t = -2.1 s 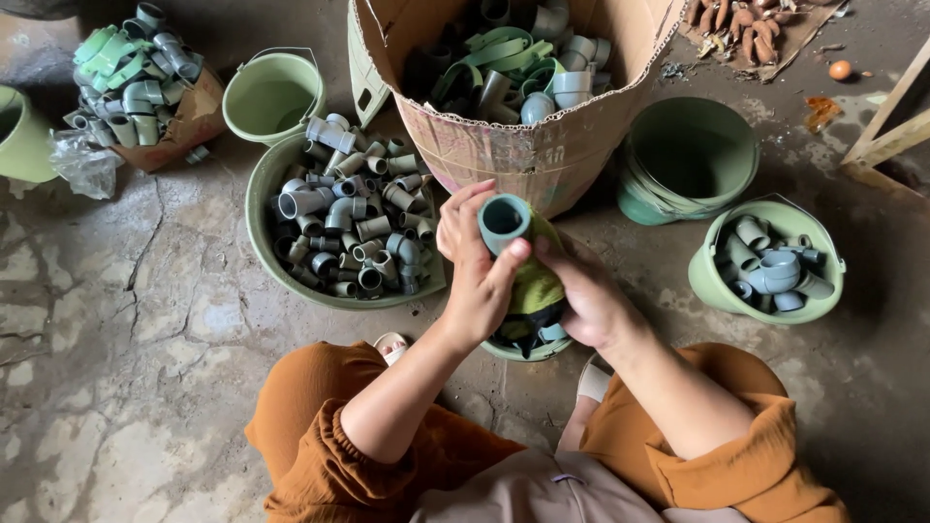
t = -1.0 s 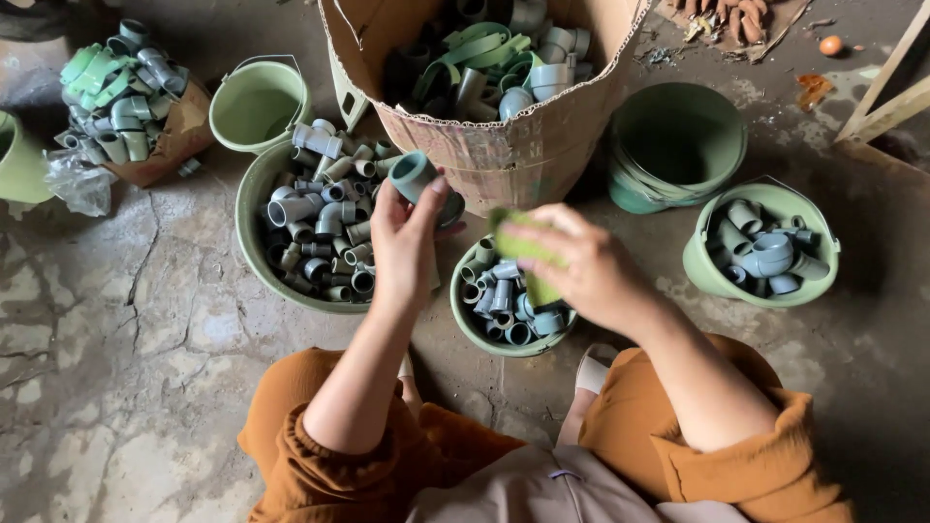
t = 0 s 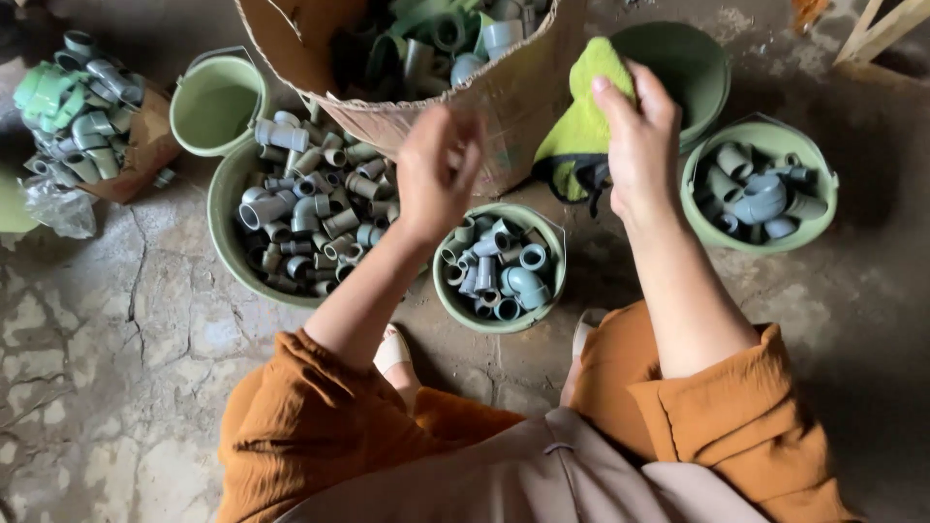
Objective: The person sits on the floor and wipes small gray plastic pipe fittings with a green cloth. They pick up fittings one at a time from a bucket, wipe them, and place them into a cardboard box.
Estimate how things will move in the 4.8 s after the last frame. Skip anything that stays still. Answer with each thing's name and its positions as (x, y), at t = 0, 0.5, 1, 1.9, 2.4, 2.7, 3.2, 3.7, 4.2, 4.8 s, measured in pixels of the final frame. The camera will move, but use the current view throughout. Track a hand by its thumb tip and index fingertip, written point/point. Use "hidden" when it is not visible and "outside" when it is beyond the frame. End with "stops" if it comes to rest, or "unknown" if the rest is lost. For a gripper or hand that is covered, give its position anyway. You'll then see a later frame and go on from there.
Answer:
green cloth: (584, 119) (582, 124) (577, 125) (506, 186) (455, 231) (499, 244) (456, 247) (440, 213) (483, 209) (512, 171)
teal elbow fitting: (526, 288) (526, 288) (528, 280) (385, 200) (382, 193) (393, 221) (342, 221) (364, 194) (380, 200) (395, 242)
left hand: (468, 131)/(472, 139) (508, 289)/(520, 279) (524, 299)/(549, 282) (430, 192)/(408, 157) (409, 186)/(401, 153) (387, 192)/(414, 163) (344, 202)/(369, 167) (396, 192)/(393, 179) (361, 182)/(406, 161) (402, 192)/(440, 201)
right hand: (597, 81)/(599, 58) (594, 81)/(598, 54) (584, 83)/(587, 56) (499, 183)/(497, 154) (462, 240)/(437, 211) (480, 206)/(467, 195) (450, 240)/(438, 213) (453, 243)/(412, 225) (499, 206)/(496, 167) (556, 140)/(536, 121)

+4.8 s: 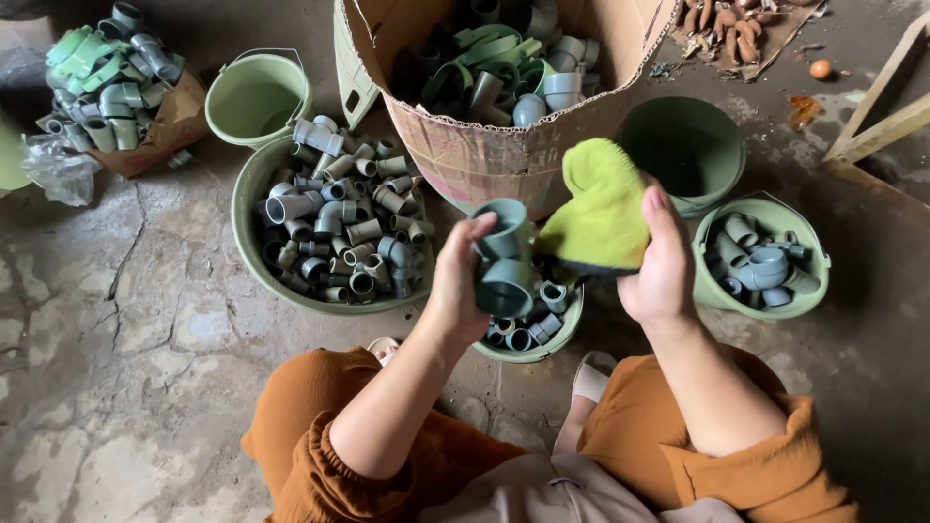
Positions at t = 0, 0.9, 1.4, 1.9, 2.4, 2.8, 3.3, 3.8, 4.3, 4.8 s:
green cloth: (597, 211) (587, 220) (538, 231) (548, 245) (543, 249) (549, 259) (539, 304) (579, 270) (621, 198) (648, 186)
teal elbow fitting: (503, 259) (505, 244) (500, 241) (508, 228) (503, 233) (507, 248) (506, 246) (438, 113) hidden hidden
left hand: (487, 213)/(511, 228) (483, 216)/(505, 216) (548, 243)/(508, 224) (515, 217)/(527, 227) (500, 218)/(493, 199) (546, 250)/(501, 218) (523, 248)/(498, 206) (412, 87)/(389, 76) (458, 52)/(458, 37) (515, 303)/(483, 300)
right hand: (649, 189)/(627, 170) (612, 195)/(608, 164) (559, 230)/(550, 191) (538, 274)/(555, 195) (532, 263)/(547, 192) (555, 243)/(539, 206) (534, 255)/(514, 221) (608, 256)/(551, 228) (646, 162)/(619, 176) (682, 151)/(639, 153)

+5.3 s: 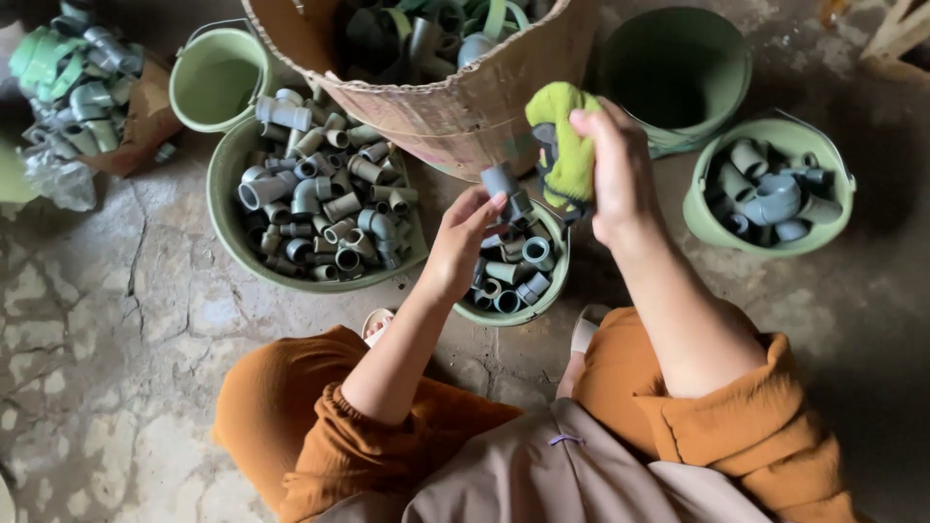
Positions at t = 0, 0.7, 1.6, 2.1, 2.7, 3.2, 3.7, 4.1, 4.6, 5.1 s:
green cloth: (562, 145) (452, 219) (533, 222) (500, 229) (471, 222) (463, 220) (457, 236) (457, 267) (529, 273) (476, 233)
gray straight pipe connector: (506, 192) (437, 189) (472, 213) (462, 212) (454, 212) (445, 222) (441, 222) (417, 225) (468, 283) (439, 221)
left hand: (501, 196)/(505, 203) (448, 208)/(453, 178) (475, 243)/(460, 202) (459, 226)/(447, 198) (447, 209)/(464, 192) (421, 201)/(460, 196) (414, 215)/(446, 211) (386, 225)/(414, 207) (469, 314)/(461, 249) (466, 227)/(428, 191)
right hand: (579, 117)/(560, 125) (452, 230)/(456, 168) (547, 184)/(531, 179) (487, 175)/(480, 194) (467, 217)/(475, 168) (462, 216)/(449, 163) (451, 233)/(452, 180) (442, 234)/(434, 215) (492, 238)/(477, 246) (472, 246)/(454, 206)

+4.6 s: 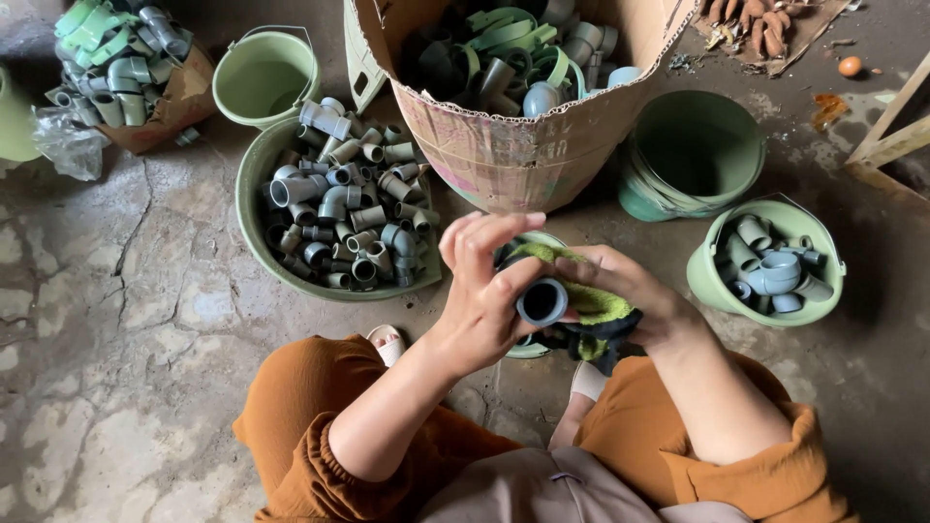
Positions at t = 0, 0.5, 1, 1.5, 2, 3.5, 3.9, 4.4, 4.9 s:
green cloth: (589, 302) (551, 257) (665, 169) (682, 157) (686, 161) (569, 237) (549, 240) (570, 232) (577, 257)
gray straight pipe connector: (541, 302) (501, 242) (484, 26) (501, 57) (514, 83) stops
gray threaded pipe adapter: hidden hidden (512, 298) (512, 298) (497, 284) (532, 220) (508, 203) (515, 197) (547, 209)
left hand: (558, 330)/(548, 269) (533, 250)/(502, 212) (491, 18)/(487, 22) (570, 77)/(583, 111) (500, 280)/(505, 246) (543, 254)/(522, 196) (520, 222)/(493, 171) (528, 218)/(494, 159) (545, 246)/(513, 188)
right hand: (560, 264)/(536, 271) (545, 269)/(535, 228) (672, 143)/(674, 121) (694, 128)/(695, 116) (699, 126)/(702, 107) (581, 223)/(564, 177) (554, 233)/(558, 188) (583, 218)/(580, 173) (577, 237)/(587, 189)

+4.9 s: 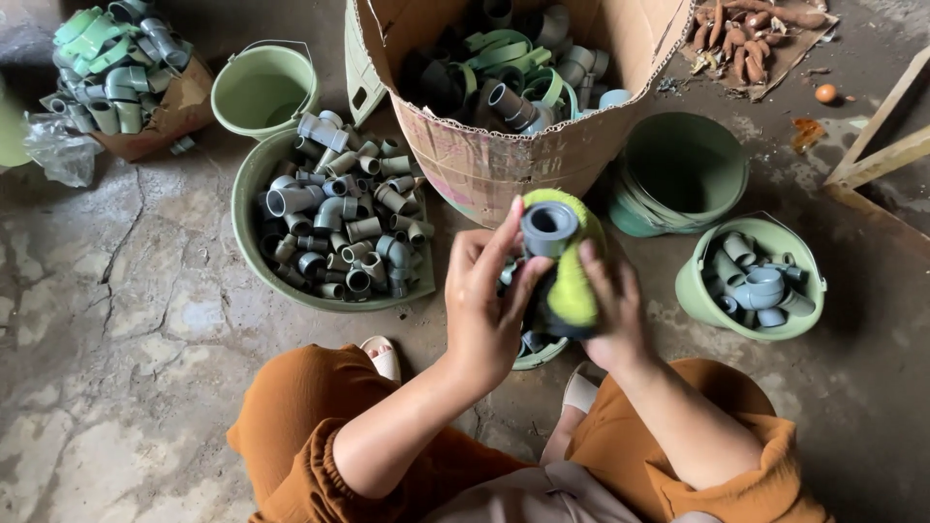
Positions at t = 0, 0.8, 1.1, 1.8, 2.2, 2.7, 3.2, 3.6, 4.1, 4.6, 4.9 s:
green cloth: (574, 276) (545, 267) (544, 270) (546, 269) (556, 315) (677, 186) (689, 187) (702, 185) (674, 180) (575, 192) (550, 218)
gray threaded pipe adapter: (548, 231) (507, 250) (507, 239) (497, 237) (427, 201) (536, 42) hidden hidden hidden hidden hidden
teal straight pipe reducer: (557, 303) (557, 303) (557, 303) (557, 303) (557, 303) (557, 303) (557, 303) (557, 303) (545, 304) (542, 237) (518, 247)
left hand: (544, 264)/(514, 209) (548, 270)/(512, 227) (543, 254)/(503, 218) (487, 232)/(487, 206) (432, 190)/(410, 169) (516, 23)/(523, 24) (583, 26)/(580, 29) (529, 319)/(506, 313) (544, 313)/(540, 290) (550, 264)/(528, 215) (538, 269)/(503, 221)
right hand: (574, 256)/(583, 210) (537, 273)/(542, 224) (538, 259)/(543, 208) (547, 232)/(550, 214) (541, 301)/(521, 285) (702, 148)/(690, 145) (717, 150)/(699, 147) (736, 147)/(716, 143) (698, 145)/(685, 139) (565, 200)/(569, 177) (538, 226)/(548, 207)

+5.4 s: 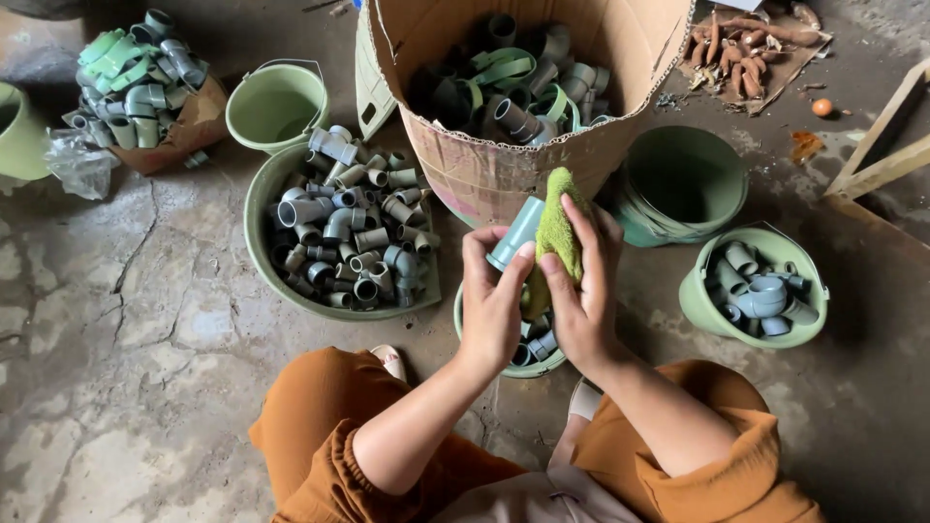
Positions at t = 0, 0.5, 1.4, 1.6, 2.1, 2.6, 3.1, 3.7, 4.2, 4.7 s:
green cloth: (557, 235) (530, 260) (565, 256) (553, 246) (544, 254) (547, 255) (539, 303) (562, 282) (580, 256) (577, 260)
teal straight pipe reducer: (517, 235) (492, 232) (530, 236) (516, 243) (505, 238) (493, 244) (492, 250) (534, 313) (530, 263) (481, 239)
left hand: (529, 245)/(511, 233) (464, 219)/(503, 232) (524, 245)/(493, 208) (547, 257)/(512, 229) (529, 248)/(499, 230) (470, 226)/(480, 200) (517, 248)/(502, 190) (562, 344)/(539, 271) (531, 278)/(511, 239) (519, 235)/(484, 232)
right hand: (553, 250)/(567, 196) (514, 292)/(488, 276) (561, 240)/(550, 228) (545, 251)/(550, 212) (531, 248)/(522, 233) (540, 254)/(528, 244) (522, 273)/(500, 243) (539, 288)/(531, 272) (575, 251)/(577, 210) (565, 257)/(565, 237)

